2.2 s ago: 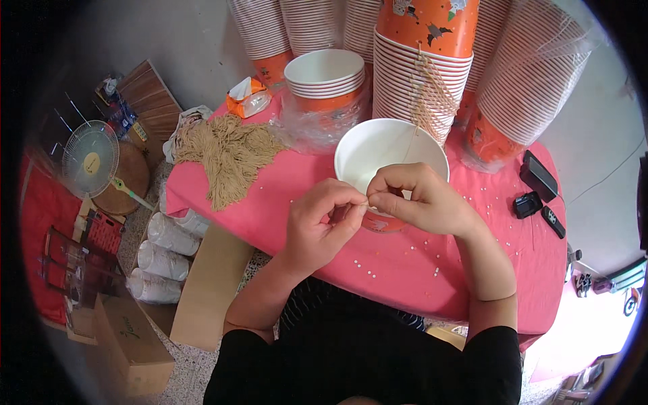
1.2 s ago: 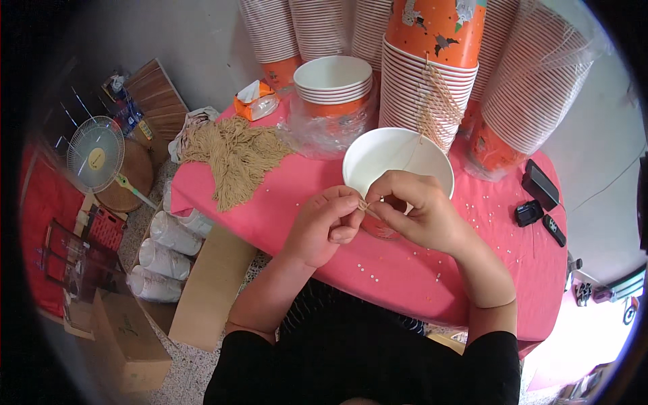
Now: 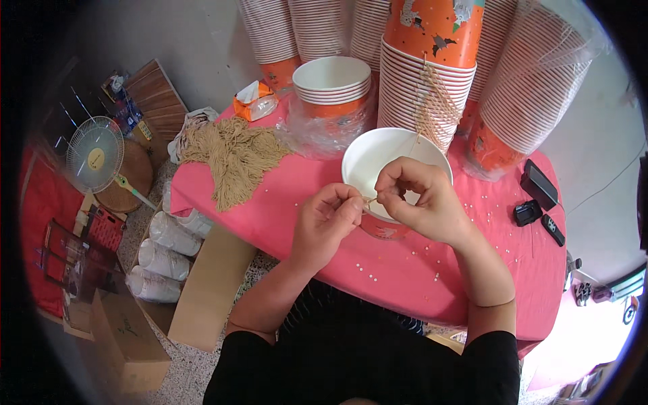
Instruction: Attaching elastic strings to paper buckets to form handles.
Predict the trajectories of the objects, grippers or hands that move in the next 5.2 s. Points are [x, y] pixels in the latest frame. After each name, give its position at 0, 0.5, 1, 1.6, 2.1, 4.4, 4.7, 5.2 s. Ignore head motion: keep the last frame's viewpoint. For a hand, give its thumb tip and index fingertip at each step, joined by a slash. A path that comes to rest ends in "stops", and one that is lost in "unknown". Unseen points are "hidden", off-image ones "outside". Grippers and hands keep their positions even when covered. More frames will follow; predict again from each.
orange paper bucket: [393, 178] [393, 178] [393, 178] [393, 178] [393, 178] outside outside [436, 24]
left hand: [356, 200]/[361, 203] [358, 203]/[362, 201] [360, 198]/[358, 192] [353, 208]/[353, 201] [361, 205]/[359, 199] [334, 158]/[336, 155] [341, 163]/[342, 159] [336, 167]/[338, 163]

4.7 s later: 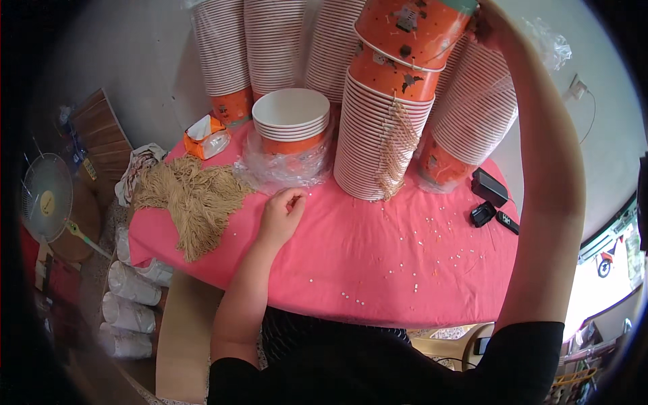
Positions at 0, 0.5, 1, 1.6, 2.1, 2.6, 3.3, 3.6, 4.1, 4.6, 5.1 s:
orange paper bucket: [413, 28] [394, 56] stops
orange paper bucket: [291, 109] [291, 109] [291, 109] [291, 109] [285, 109] [287, 116] [284, 109] [283, 90] [308, 172] [340, 197] [341, 206]
left hand: [303, 199]/[304, 194] [300, 204]/[301, 199] [298, 203]/[299, 199] [302, 203]/[303, 198] [303, 200]/[303, 195] [300, 191]/[292, 163] [307, 201]/[298, 163] [304, 206]/[295, 172] [309, 197]/[304, 175] [284, 189]/[273, 165] [322, 248]/[296, 169]
right hand: outside/[480, 9] [435, 15]/[450, 32] [449, 31]/[447, 66] [331, 145]/[325, 135] [300, 124]/[298, 122] [300, 133]/[300, 129] [300, 113]/[299, 107] [310, 71]/[308, 62] [385, 178]/[378, 170] [390, 219]/[382, 209] [394, 230]/[381, 223]

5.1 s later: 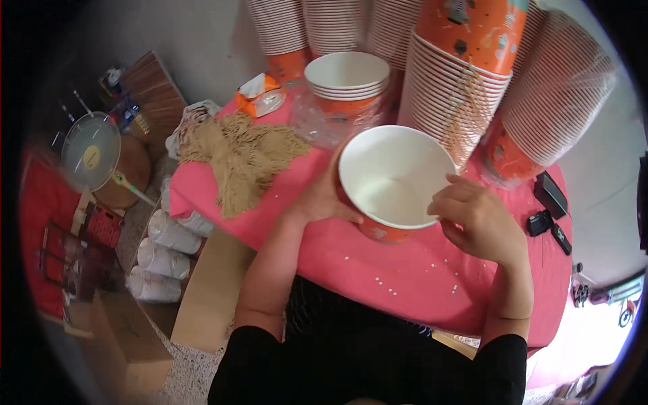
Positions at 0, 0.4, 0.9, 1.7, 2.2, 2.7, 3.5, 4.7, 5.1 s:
tan elastic string: hidden hidden hidden hidden [274, 142] [363, 231] [303, 212] stops
left hand: [366, 226]/[352, 135] [332, 212]/[328, 177] [279, 148]/[280, 144] [279, 145]/[281, 141] [279, 148]/[276, 145] [356, 239]/[354, 236] [361, 218]/[357, 219] [367, 216]/[362, 214] [368, 214]/[363, 213]
right hand: [448, 223]/[435, 212] [413, 241]/[410, 228] [416, 233]/[412, 223] [419, 233]/[410, 223] [420, 233]/[410, 223] [411, 232]/[405, 215] [410, 224]/[412, 213] [385, 205]/[379, 205] [386, 206]/[379, 204]

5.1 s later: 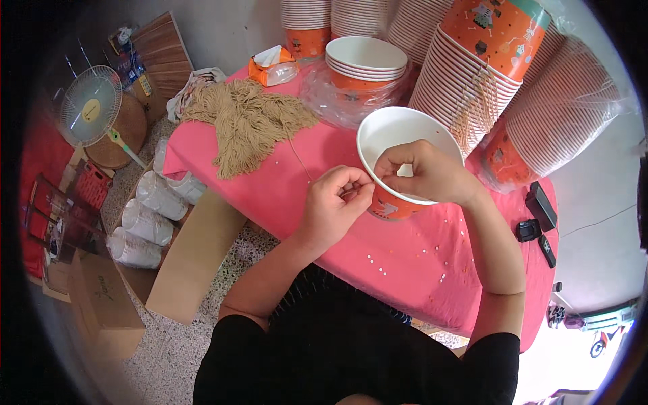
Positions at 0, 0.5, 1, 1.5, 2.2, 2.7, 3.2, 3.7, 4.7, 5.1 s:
tan elastic string: [310, 176] [386, 170] [438, 179] [425, 192] [398, 168] [394, 150] [380, 161] [386, 169] [373, 179] [379, 178]
left hand: [370, 188]/[366, 186] [355, 190]/[353, 176] [324, 184]/[338, 186] [334, 195]/[350, 180] [376, 154]/[377, 154] [373, 163]/[375, 163] [367, 155]/[373, 162] [369, 177]/[374, 175] [370, 185]/[370, 182] [372, 182]/[372, 176]
right hand: [390, 182]/[383, 179] [456, 157]/[455, 145] [560, 179]/[560, 180] [499, 190]/[495, 176] [422, 172]/[417, 174] [412, 154]/[409, 142] [400, 176]/[403, 165] [400, 175]/[405, 168] [385, 180]/[393, 173] [387, 175]/[389, 180]

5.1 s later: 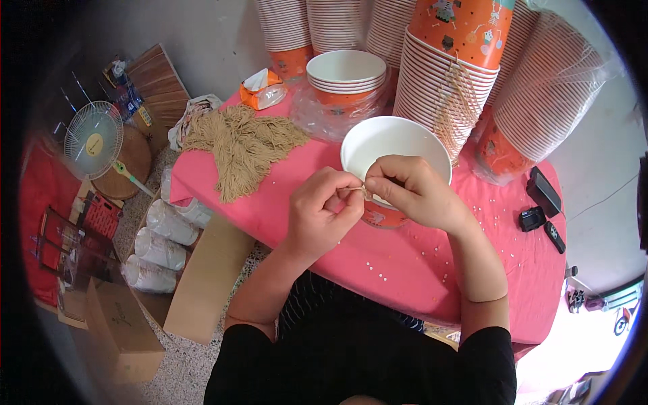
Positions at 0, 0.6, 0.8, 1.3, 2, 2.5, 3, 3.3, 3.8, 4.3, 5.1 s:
orange paper bucket: [394, 170] [394, 170] [394, 170] [394, 170] [394, 170] [394, 170] [394, 170] [394, 170] [394, 170] [394, 170] [379, 170]
tan elastic string: [362, 188] [359, 187] [357, 187] [356, 186] [360, 185] [364, 180] [367, 179] [371, 179] [366, 177] [409, 160] [435, 155]
left hand: [357, 193]/[355, 187] [353, 189]/[353, 186] [350, 186]/[353, 186] [344, 179]/[348, 189] [346, 185]/[353, 184] [355, 183]/[354, 177] [352, 189]/[348, 184] [355, 181]/[354, 170] [351, 188]/[349, 184] [350, 188]/[351, 183] [330, 157]/[324, 145]
right hand: [369, 184]/[373, 189] [368, 187]/[378, 187] [366, 196]/[371, 186] [367, 193]/[366, 183] [371, 184]/[371, 179] [379, 182]/[383, 179] [387, 178]/[389, 173] [388, 179]/[391, 175] [393, 183]/[388, 171] [458, 143]/[468, 137] [468, 180]/[463, 165]

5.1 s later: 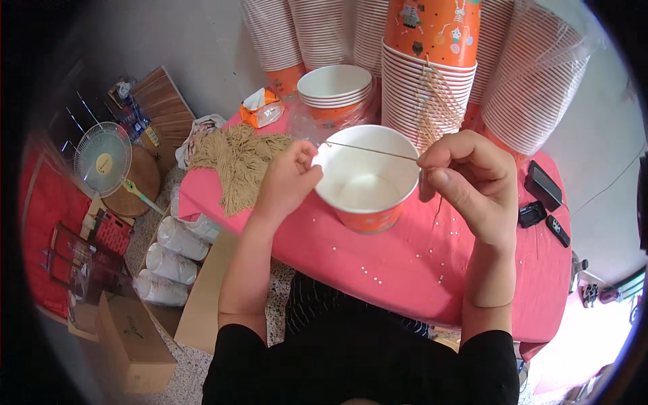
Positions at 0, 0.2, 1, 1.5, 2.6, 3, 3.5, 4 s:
orange paper bucket: [366, 177] [354, 187] [355, 187] [355, 187] [355, 187] [355, 187] [354, 186] [375, 177]
tan elastic string: [395, 155] [424, 174] [383, 133] [363, 185] [347, 219] [348, 219] [375, 209] [375, 232]
left hand: [320, 168]/[314, 157] [313, 150]/[307, 134] [326, 218]/[340, 214] [323, 217]/[322, 216] [328, 219]/[334, 226] [341, 220]/[341, 223] [349, 229]/[344, 214] [337, 246]/[347, 231]
right hand: [429, 175]/[424, 161] [434, 171]/[421, 154] [431, 127]/[426, 112] [440, 131]/[433, 118] [365, 215]/[361, 212] [360, 220]/[360, 216] [390, 203]/[388, 200] [385, 229]/[387, 226]

